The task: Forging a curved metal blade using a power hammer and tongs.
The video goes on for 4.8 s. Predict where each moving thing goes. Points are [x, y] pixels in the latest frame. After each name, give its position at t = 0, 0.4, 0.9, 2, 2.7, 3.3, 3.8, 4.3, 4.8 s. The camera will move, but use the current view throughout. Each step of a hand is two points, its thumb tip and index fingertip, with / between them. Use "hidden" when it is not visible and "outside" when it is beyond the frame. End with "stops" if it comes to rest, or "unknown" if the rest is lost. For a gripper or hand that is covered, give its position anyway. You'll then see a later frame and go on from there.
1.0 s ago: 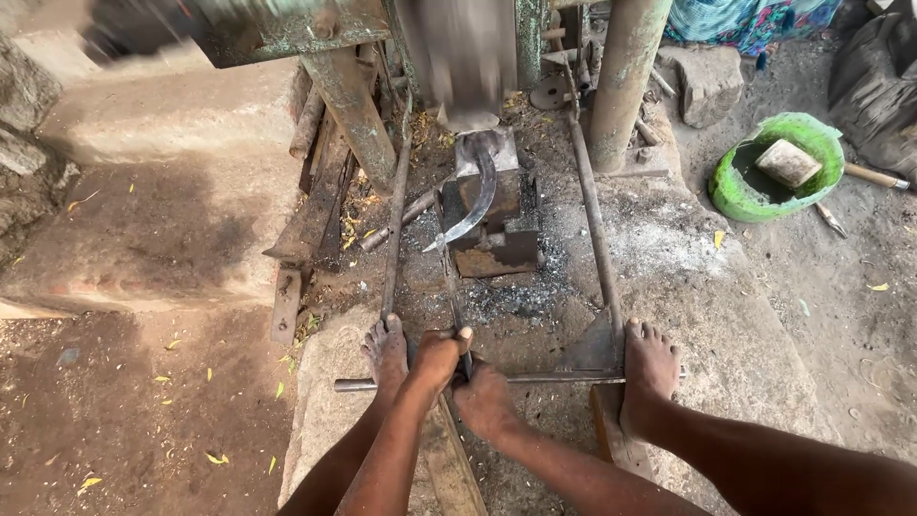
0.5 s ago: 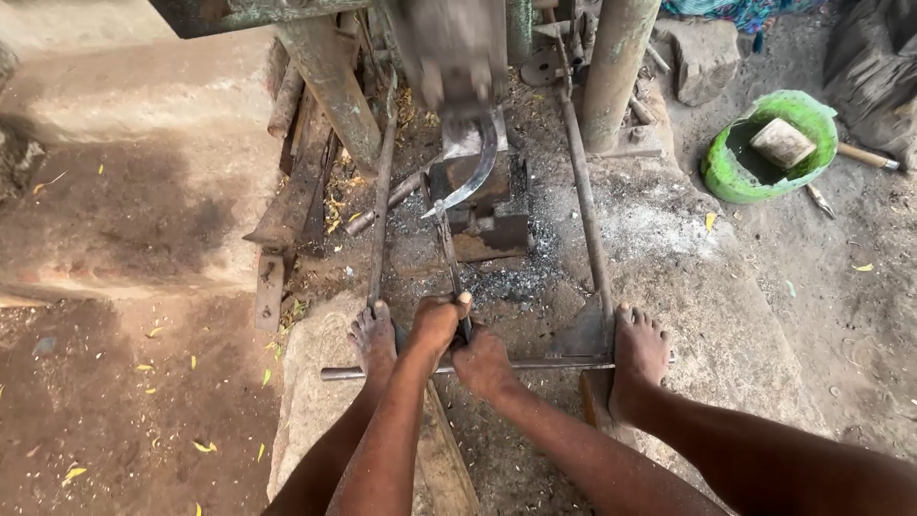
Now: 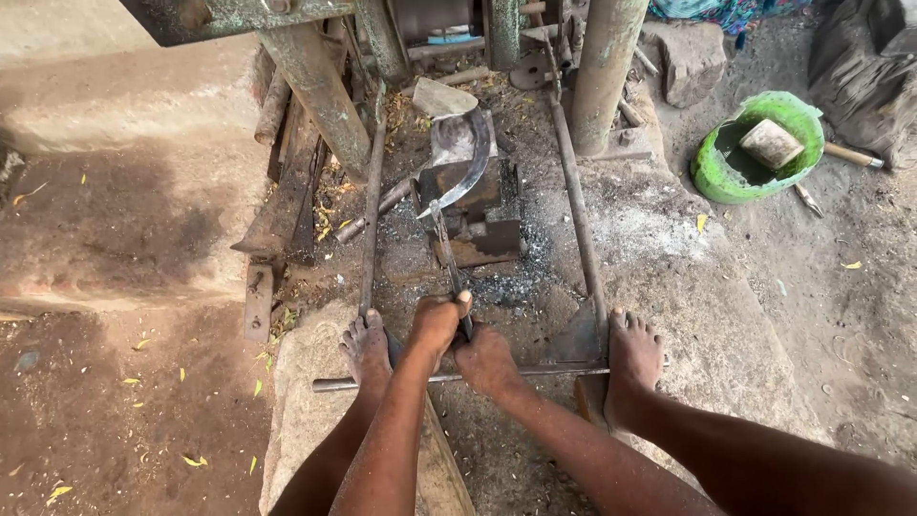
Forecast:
curved metal sickle blade: [476, 168] [474, 168] [475, 163] [475, 150] stops
long metal tongs: [451, 267] [452, 259] [460, 252] [472, 233] [481, 222] [483, 220] [481, 222] [482, 233] [473, 237]
left hand: [469, 300]/[473, 307] [473, 295]/[472, 306] [484, 281]/[485, 295] [499, 255]/[499, 274] [510, 241]/[510, 253] [513, 229]/[512, 243] [512, 242]/[512, 259] [511, 250]/[512, 265] [498, 259]/[500, 273]
right hand: [457, 342]/[464, 341] [457, 335]/[465, 335] [476, 326]/[482, 334] [494, 310]/[500, 320] [508, 290]/[516, 300] [523, 279]/[528, 287] [520, 291]/[524, 302] [515, 301]/[521, 314] [503, 305]/[506, 317]

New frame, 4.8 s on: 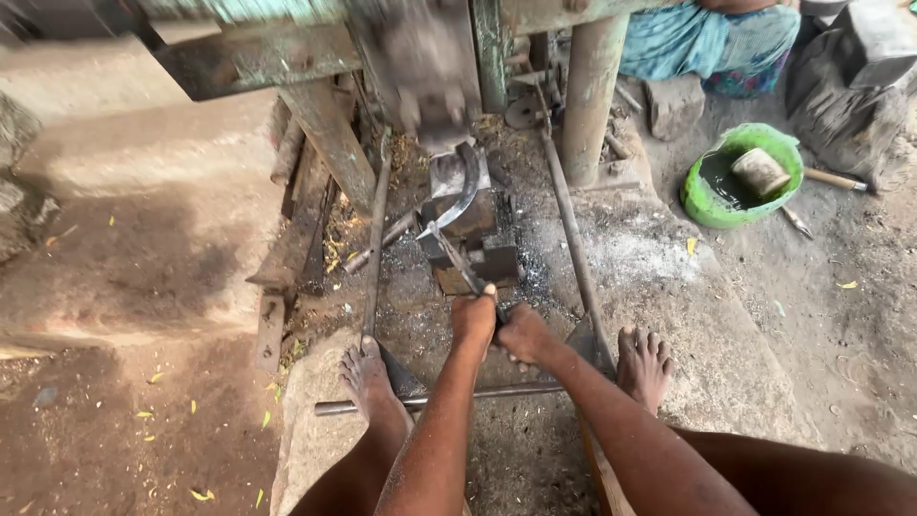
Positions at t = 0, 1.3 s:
curved metal sickle blade: [467, 192] [657, 251]
long metal tongs: [467, 271] [648, 317]
left hand: [491, 291]/[494, 305] [406, 412]/[402, 409]
right hand: [497, 335]/[500, 347] [657, 346]/[667, 356]

